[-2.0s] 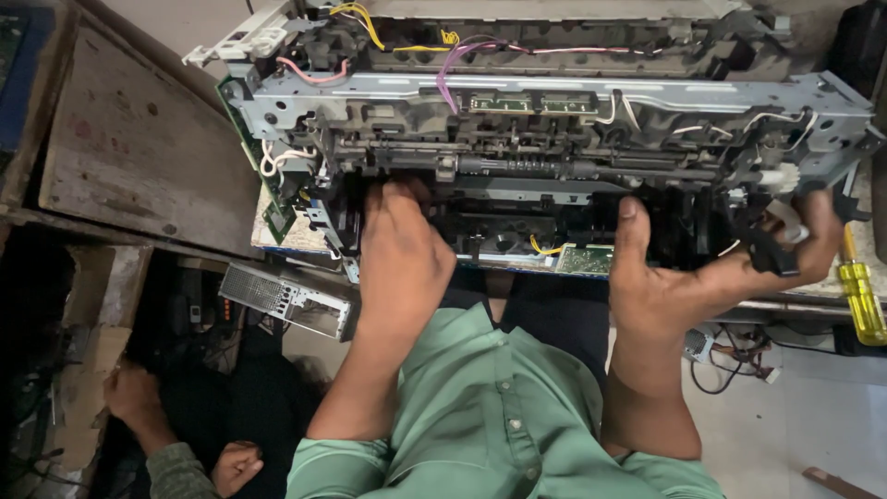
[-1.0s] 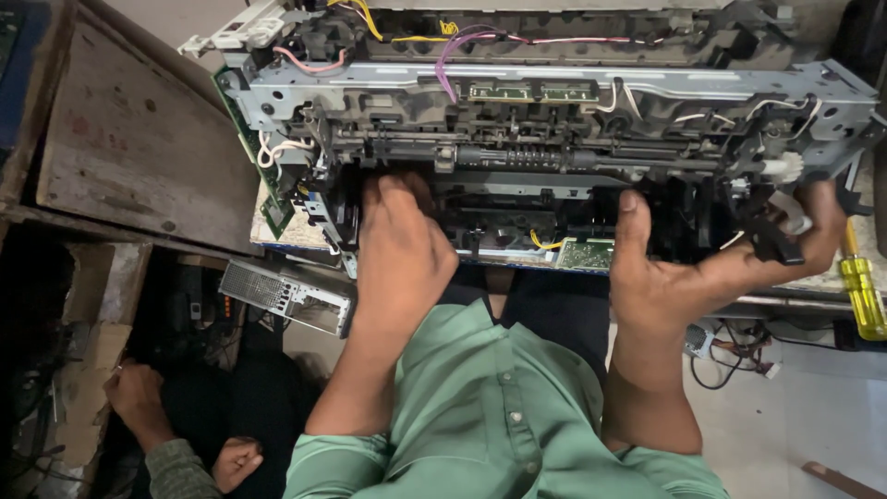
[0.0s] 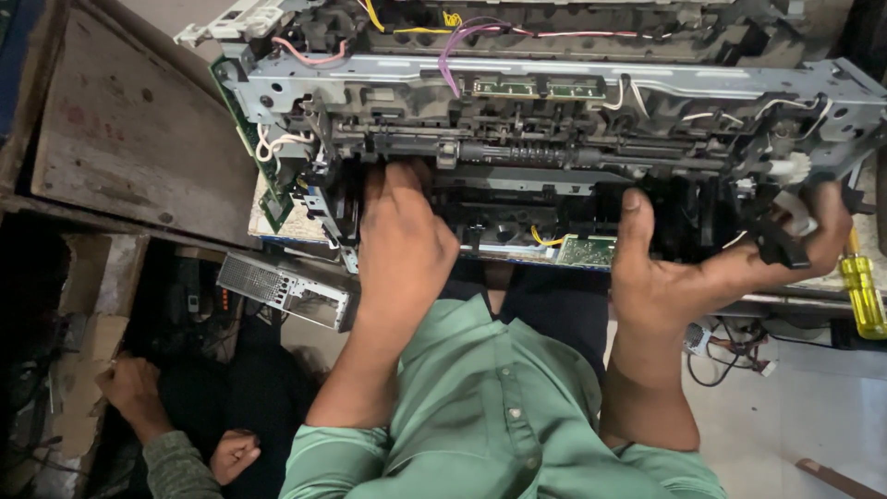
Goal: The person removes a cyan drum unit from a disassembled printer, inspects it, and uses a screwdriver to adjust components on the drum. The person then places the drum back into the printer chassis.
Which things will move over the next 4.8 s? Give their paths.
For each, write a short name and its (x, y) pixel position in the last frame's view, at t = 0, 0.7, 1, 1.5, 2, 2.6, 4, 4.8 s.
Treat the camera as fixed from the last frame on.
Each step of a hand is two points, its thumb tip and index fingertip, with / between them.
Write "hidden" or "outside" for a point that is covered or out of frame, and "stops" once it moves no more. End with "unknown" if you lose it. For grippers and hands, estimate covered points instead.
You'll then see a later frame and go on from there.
disassembled printer chassis: (541, 141) (556, 137) (533, 142) (521, 145) (533, 144) (524, 152) (533, 177) (530, 143)
left hand: (426, 214)/(416, 180) (432, 210)/(420, 167) (422, 223)/(419, 170) (422, 214)/(423, 182) (427, 221)/(433, 190) (419, 236)/(424, 196) (415, 263)/(418, 225) (422, 244)/(419, 204)
right hand: (636, 203)/(812, 203) (647, 207)/(808, 205) (610, 209)/(749, 208) (604, 201)/(746, 200) (617, 205)/(767, 205) (613, 220)/(773, 226) (447, 297)/(471, 248) (453, 269)/(472, 218)

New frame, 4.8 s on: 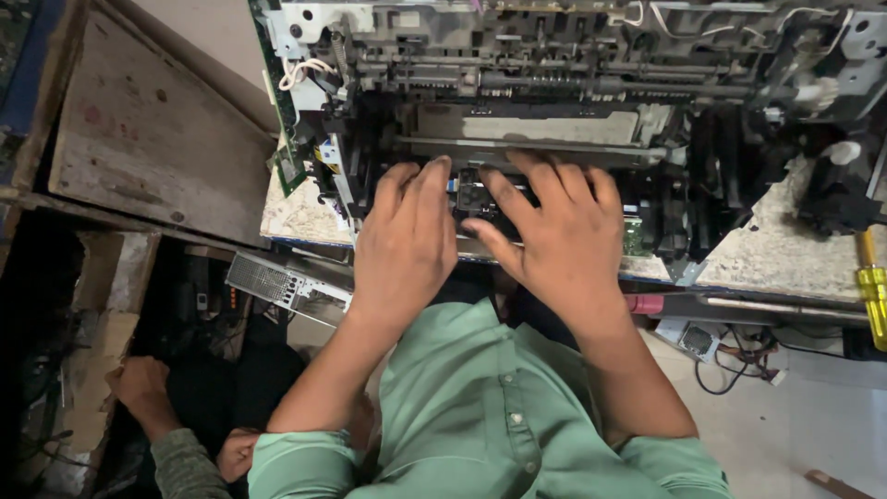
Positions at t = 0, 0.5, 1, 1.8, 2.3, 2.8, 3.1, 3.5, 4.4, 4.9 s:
left hand: (441, 203)/(441, 157) (439, 200)/(436, 167) (437, 211)/(440, 174) (432, 213)/(433, 165) (430, 211)/(426, 165) (430, 206)/(425, 163) (428, 207)/(423, 168) (428, 204)/(422, 177) (432, 220)/(438, 183) (432, 216)/(433, 185)

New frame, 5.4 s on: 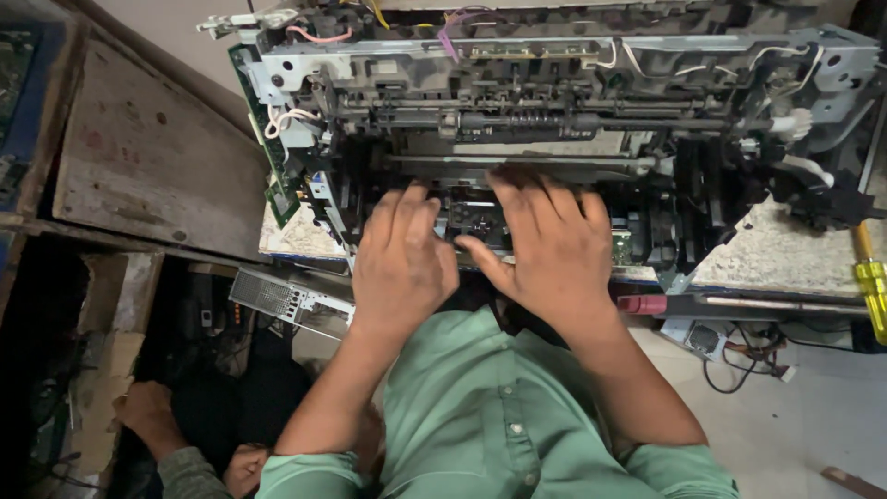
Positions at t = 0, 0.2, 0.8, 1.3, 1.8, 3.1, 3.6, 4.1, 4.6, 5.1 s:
disassembled printer chassis: (535, 123) (538, 123) (529, 109) (515, 111) (517, 113) (521, 104) (543, 120) (526, 109) (516, 120) (507, 114)
left hand: (433, 231)/(428, 197) (435, 229)/(425, 197) (451, 233)/(456, 178) (447, 240)/(450, 187) (449, 240)/(455, 186) (465, 238)/(468, 182) (471, 233)/(474, 184) (470, 241)/(475, 188) (456, 246)/(465, 190) (452, 240)/(459, 187)
right hand: (462, 239)/(495, 173) (468, 243)/(491, 191) (612, 289)/(671, 298) (884, 211)/outside (828, 203)/(885, 191) (800, 190)/(807, 190) (771, 194)/(781, 195) (818, 167)/(817, 178) (762, 202)/(792, 179) (772, 202)/(767, 193)

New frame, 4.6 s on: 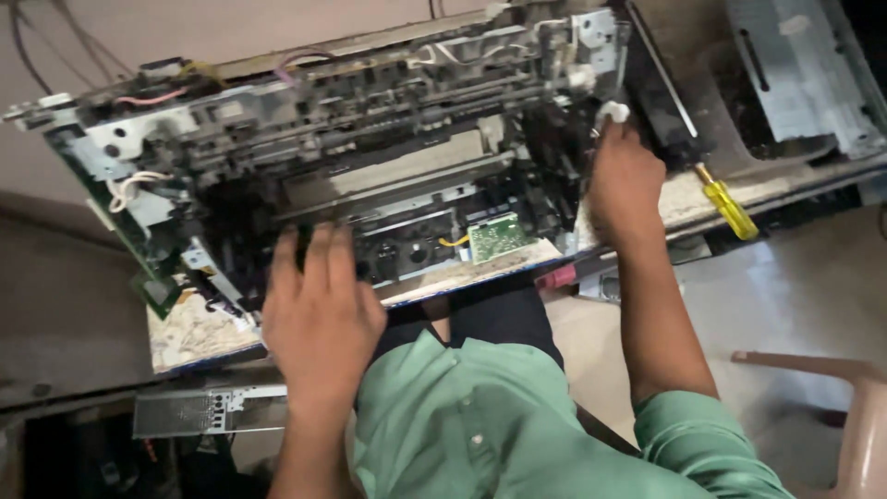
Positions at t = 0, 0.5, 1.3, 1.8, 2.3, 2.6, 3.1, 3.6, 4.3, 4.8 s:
disassembled printer chassis: (367, 144) (356, 141) (368, 133) (372, 130) (383, 121) (383, 124) (381, 126) (378, 135) (384, 135) (385, 128)
left hand: (352, 278)/(341, 223) (347, 275)/(334, 221) (356, 271)/(342, 221) (358, 271)/(344, 217) (368, 264)/(352, 213) (368, 266)/(352, 214) (365, 266)/(352, 215) (363, 267)/(350, 217) (371, 266)/(355, 218) (371, 267)/(355, 216)
right hand: (602, 160)/(615, 136) (605, 157)/(599, 150) (475, 220)/(451, 202) (466, 199)/(450, 184) (471, 193)/(451, 182) (479, 195)/(450, 183) (470, 179)/(454, 172) (469, 182)/(464, 171) (509, 202)/(498, 171) (508, 207)/(496, 180)

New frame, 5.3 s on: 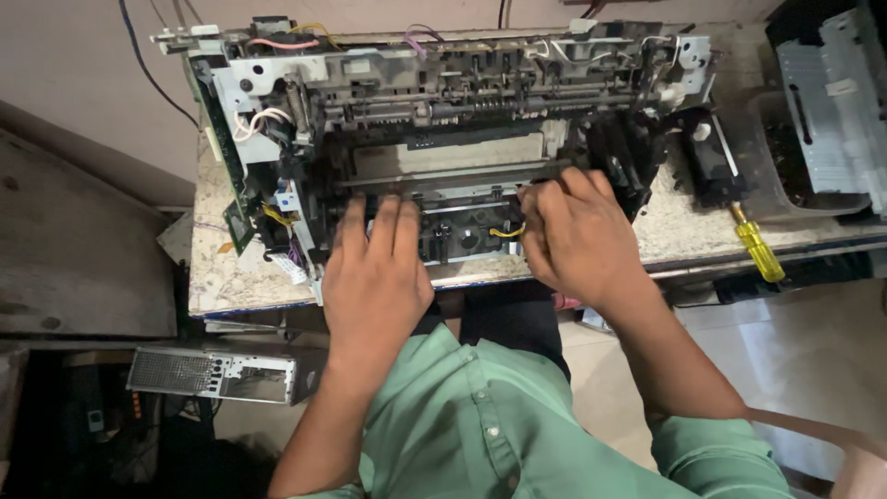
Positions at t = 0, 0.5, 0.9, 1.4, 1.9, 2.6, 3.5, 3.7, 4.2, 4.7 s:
disassembled printer chassis: (449, 122) (449, 126) (470, 125) (470, 124) (453, 117) (447, 134) (471, 136) (461, 141) (454, 132) (448, 130)
left hand: (406, 253)/(404, 202) (410, 256)/(406, 203) (410, 245)/(398, 183) (441, 247)/(417, 184) (442, 277)/(421, 204) (443, 285)/(436, 214) (444, 287)/(443, 225) (447, 284)/(443, 223) (445, 277)/(426, 220) (447, 275)/(443, 226)
right hand: (534, 224)/(533, 209) (533, 214)/(523, 180) (518, 215)/(517, 187) (490, 262)/(517, 192) (480, 250)/(512, 191) (521, 212)/(512, 197) (516, 214)/(514, 203) (515, 218)/(512, 201) (514, 214)/(514, 197) (511, 211)/(515, 195)

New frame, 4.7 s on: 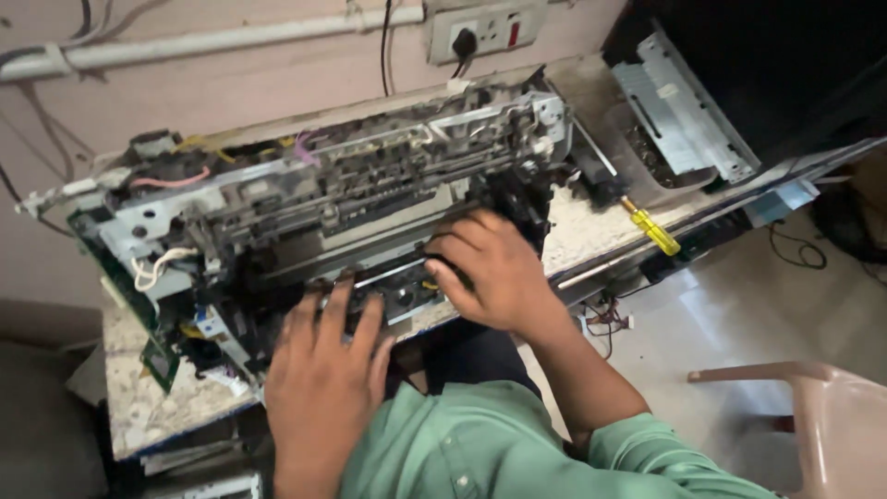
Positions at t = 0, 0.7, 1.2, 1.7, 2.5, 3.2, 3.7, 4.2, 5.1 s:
disassembled printer chassis: (353, 208) (346, 205) (353, 204) (343, 205) (327, 208) (349, 209) (347, 212) (342, 212) (350, 214)
left hand: (388, 343)/(372, 297) (385, 344)/(375, 295) (384, 334)/(355, 278) (371, 337)/(347, 282) (347, 341)/(334, 280) (358, 346)/(345, 283) (358, 340)/(349, 277) (361, 352)/(346, 280) (363, 357)/(346, 287)
right hand: (432, 266)/(431, 251) (426, 271)/(427, 251) (423, 270)/(423, 249) (479, 273)/(492, 267) (525, 168)/(539, 147) (524, 145)/(534, 145) (528, 135)/(534, 145) (519, 131)/(536, 142) (497, 115)/(508, 107)

